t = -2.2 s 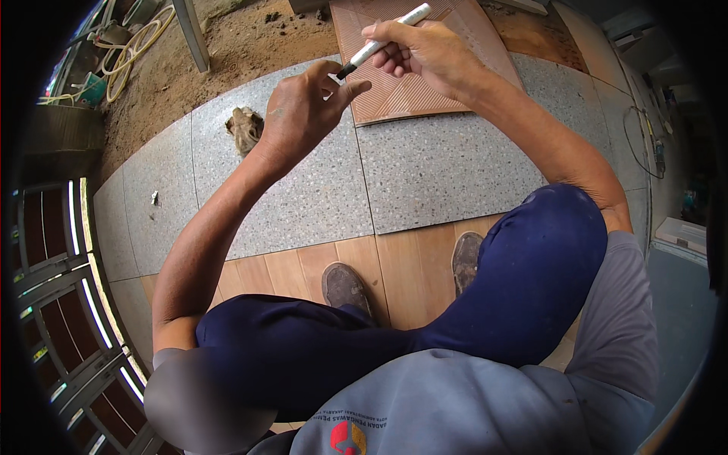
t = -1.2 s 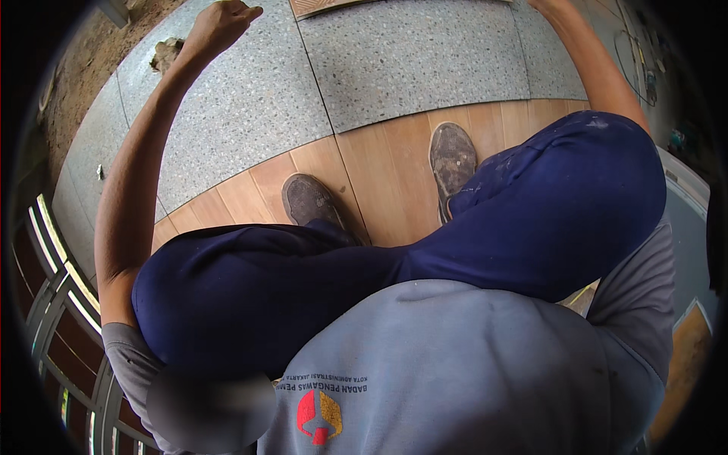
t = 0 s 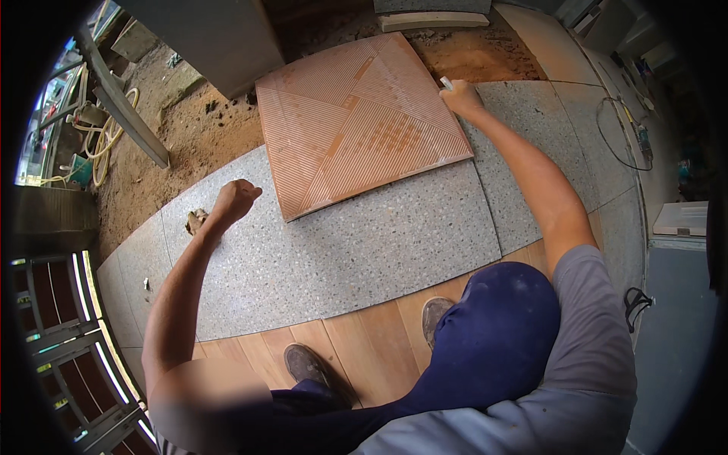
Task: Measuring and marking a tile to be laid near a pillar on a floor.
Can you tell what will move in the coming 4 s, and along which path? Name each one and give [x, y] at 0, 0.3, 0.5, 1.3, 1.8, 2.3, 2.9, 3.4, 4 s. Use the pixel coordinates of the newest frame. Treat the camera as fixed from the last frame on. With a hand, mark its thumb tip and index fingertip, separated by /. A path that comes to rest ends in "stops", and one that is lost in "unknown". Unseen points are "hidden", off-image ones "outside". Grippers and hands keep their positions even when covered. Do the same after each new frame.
white marker pen: [448, 85] [438, 74] [431, 72] [436, 61] [449, 59] [505, 76] [497, 71] [490, 71] [474, 53]
large tile with ribbed terracotta back: [358, 116] [361, 112] [357, 114] [351, 114] [358, 114] [396, 116] [399, 110] [395, 107] [389, 97]
left hand: [260, 191]/[252, 192] [276, 178]/[266, 186] [276, 171]/[275, 182] [268, 163]/[269, 172] [269, 162]/[272, 170] [309, 159]/[316, 162] [316, 167]/[320, 165] [313, 158]/[319, 158] [306, 146]/[311, 147]
right hand: [446, 94]/[449, 95] [435, 79]/[441, 81] [427, 80]/[433, 84] [426, 67]/[435, 74] [438, 65]/[448, 73] [493, 78]/[496, 86] [487, 74]/[490, 83] [479, 74]/[481, 82] [467, 58]/[468, 65]

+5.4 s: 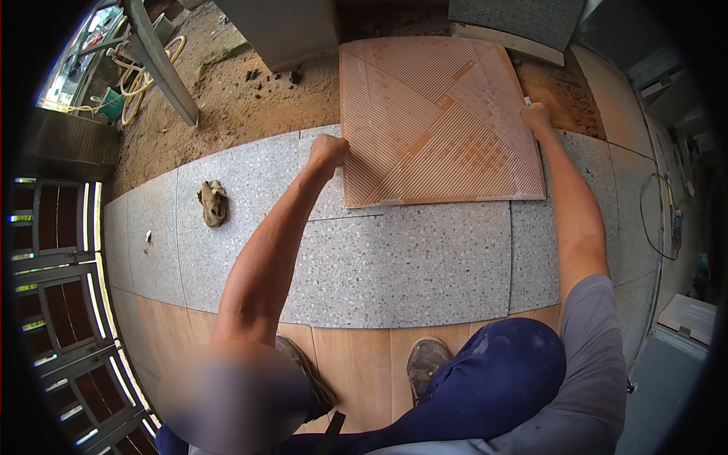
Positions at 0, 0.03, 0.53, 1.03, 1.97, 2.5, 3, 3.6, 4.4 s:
white marker pen: [529, 102] [531, 104] [531, 51] [519, 98] [538, 85] [539, 71] [541, 76] [534, 74] [551, 70]
left hand: [344, 144]/[342, 151] [344, 143]/[340, 150] [274, 115]/[266, 115] [256, 190]/[241, 185] [271, 185]/[261, 182] [275, 172]/[262, 171] [280, 174]/[262, 175] [273, 173]/[253, 177] [277, 164]/[260, 163]
right hand: [524, 108]/[528, 113] [522, 108]/[527, 113] [534, 59]/[538, 56] [527, 105]/[530, 101] [544, 93]/[544, 91] [546, 80]/[547, 74] [546, 85]/[548, 85] [543, 86]/[546, 83] [559, 76]/[559, 72]

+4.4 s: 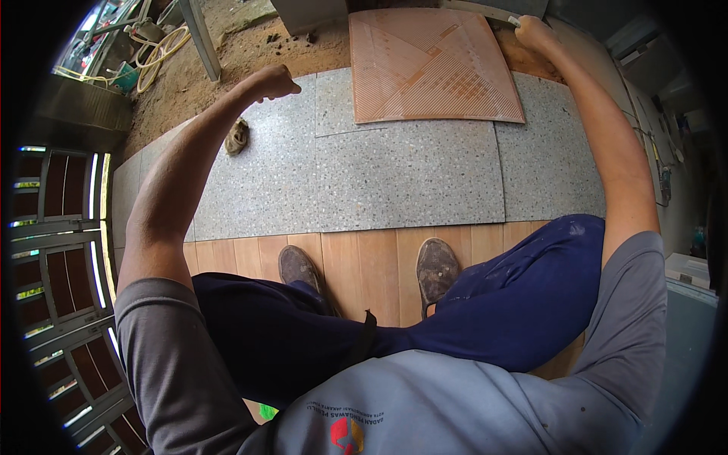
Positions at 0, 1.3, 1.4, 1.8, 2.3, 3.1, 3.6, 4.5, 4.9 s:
white marker pen: [514, 22] [502, 23] [503, 23] [499, 23] [497, 23] [494, 21] [498, 23] stops
left hand: [299, 86]/[283, 90] [290, 92]/[276, 95] [292, 92]/[276, 96] [290, 95]/[278, 94] [291, 96]/[276, 99] [294, 101]/[282, 98] [295, 99]/[283, 95] [299, 89]/[286, 91] [302, 94]/[288, 96]
right hand: [521, 25]/[522, 23] [509, 28]/[510, 26] [509, 27]/[510, 25] [506, 27]/[509, 26] [503, 27]/[506, 26] [499, 28]/[505, 27] [504, 28]/[507, 27] [508, 20]/[510, 20] [505, 20]/[508, 18]

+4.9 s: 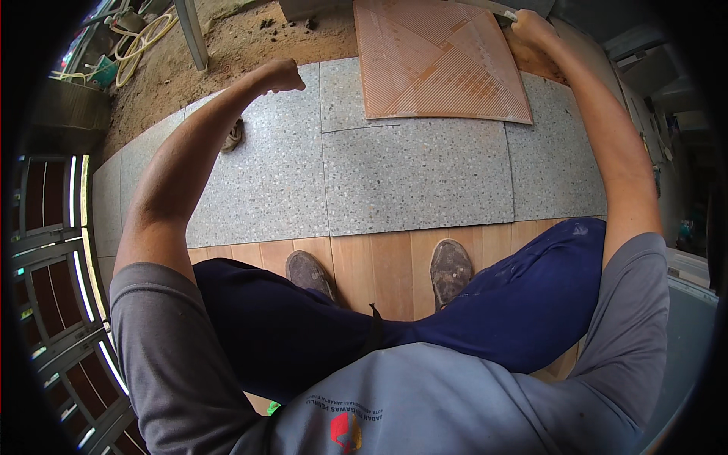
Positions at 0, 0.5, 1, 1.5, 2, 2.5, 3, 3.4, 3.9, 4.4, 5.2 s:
white marker pen: [511, 16] [497, 13] [480, 9] [482, 6] [482, 7] [475, 7] [483, 8] [490, 8] [527, 45] [517, 70] [524, 86]
large tile with ribbed terracotta back: [439, 58] [439, 58] [439, 58] [439, 58] [439, 58] [439, 58] [439, 58] [439, 58] [439, 58] [425, 75] [433, 71]
left hand: [303, 84]/[286, 86] [292, 87]/[280, 84] [286, 93]/[270, 95] [291, 96]/[281, 89] [296, 100]/[284, 93] [291, 104]/[280, 96] [296, 98]/[286, 95] [301, 100]/[289, 95] [307, 65]/[299, 65] [351, 42]/[339, 49] [357, 33]/[356, 40]
right hand: [518, 19]/[519, 17] [499, 11]/[499, 9] [485, 12]/[492, 12] [488, 11]/[491, 10] [488, 11]/[492, 11] [484, 13]/[486, 11] [488, 14]/[491, 13] [495, 10]/[499, 14] [525, 50]/[530, 52] [511, 75]/[519, 80] [514, 85]/[515, 95]

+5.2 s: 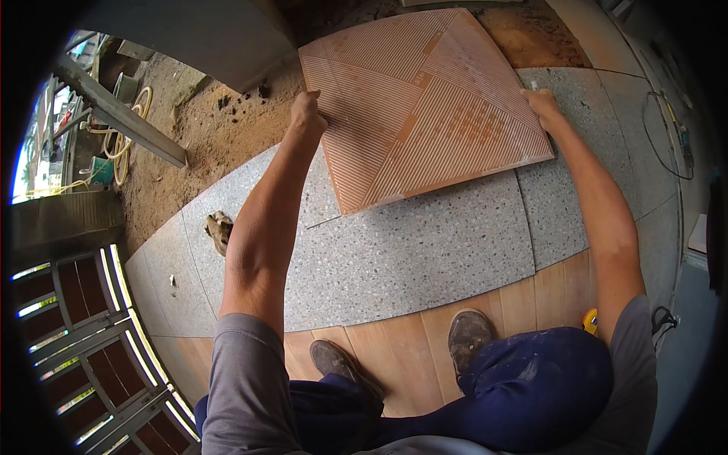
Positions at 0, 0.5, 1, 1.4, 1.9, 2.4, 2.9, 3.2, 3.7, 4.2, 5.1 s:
white marker pen: [535, 88] [566, 141] [574, 165] [577, 167] [573, 163] hidden hidden hidden hidden hidden [572, 209]
large tile with ribbed terracotta back: [421, 105] [440, 141] [458, 166] [461, 172] [458, 204] [450, 209] [450, 213] [448, 217] [459, 225] [460, 229] [454, 232]
left hand: [318, 88]/[324, 92] [331, 134]/[338, 134] [350, 163]/[357, 162] [360, 174]/[363, 171] [367, 171]/[361, 172] [359, 182]/[353, 184] [361, 184]/[350, 191] [359, 186]/[346, 191] [359, 186]/[344, 190] [364, 192]/[362, 196] [314, 261]/[306, 258]
right hand: [523, 90]/[527, 100] [554, 143]/[558, 154] [564, 167]/[568, 176] [564, 174]/[567, 180] [562, 172]/[569, 176] [562, 176]/[570, 172] [564, 185]/[571, 172] [564, 185]/[570, 182] [564, 183]/[569, 182] [564, 183]/[570, 181] [562, 219]/[572, 204]

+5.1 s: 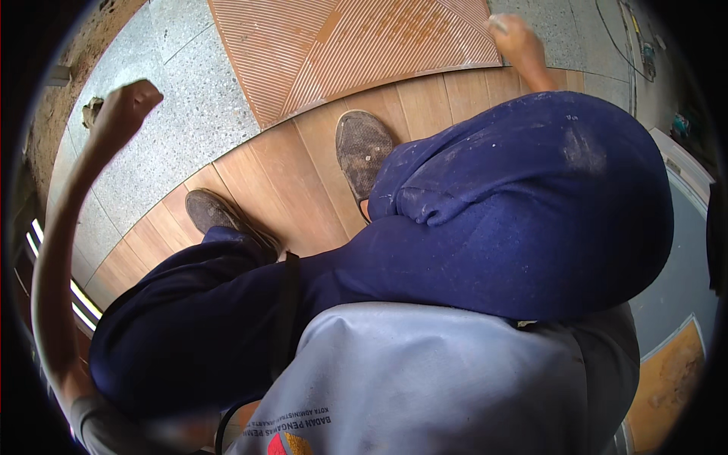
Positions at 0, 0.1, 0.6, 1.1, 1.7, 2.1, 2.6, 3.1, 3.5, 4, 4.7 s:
white marker pen: [497, 24] [477, 46] [507, 39] [502, 40] [504, 38] [483, 45] [444, 81] [505, 40] [492, 29] [504, 48] [441, 89]
large tile with ribbed terracotta back: [344, 36] [344, 36] [361, 34] [348, 40] [349, 39] [345, 41] [346, 42] [347, 43] [331, 26] outside outside
left hand: [165, 86]/[159, 89] [176, 133]/[172, 119] [269, 127]/[264, 95] [263, 129]/[262, 100] [261, 129]/[264, 106] [256, 130]/[262, 107] [261, 132]/[268, 108] [258, 132]/[264, 111] [249, 134]/[255, 113] [268, 142]/[270, 117] [269, 143]/[272, 124]
right hand: [483, 30]/[497, 21] [464, 40]/[481, 28] [485, 42]/[499, 44] [474, 48]/[492, 40] [473, 49]/[490, 38] [456, 49]/[471, 31] [447, 79]/[442, 66] [478, 44]/[488, 46] [473, 38]/[484, 37] [480, 52]/[497, 54] [441, 79]/[444, 61]

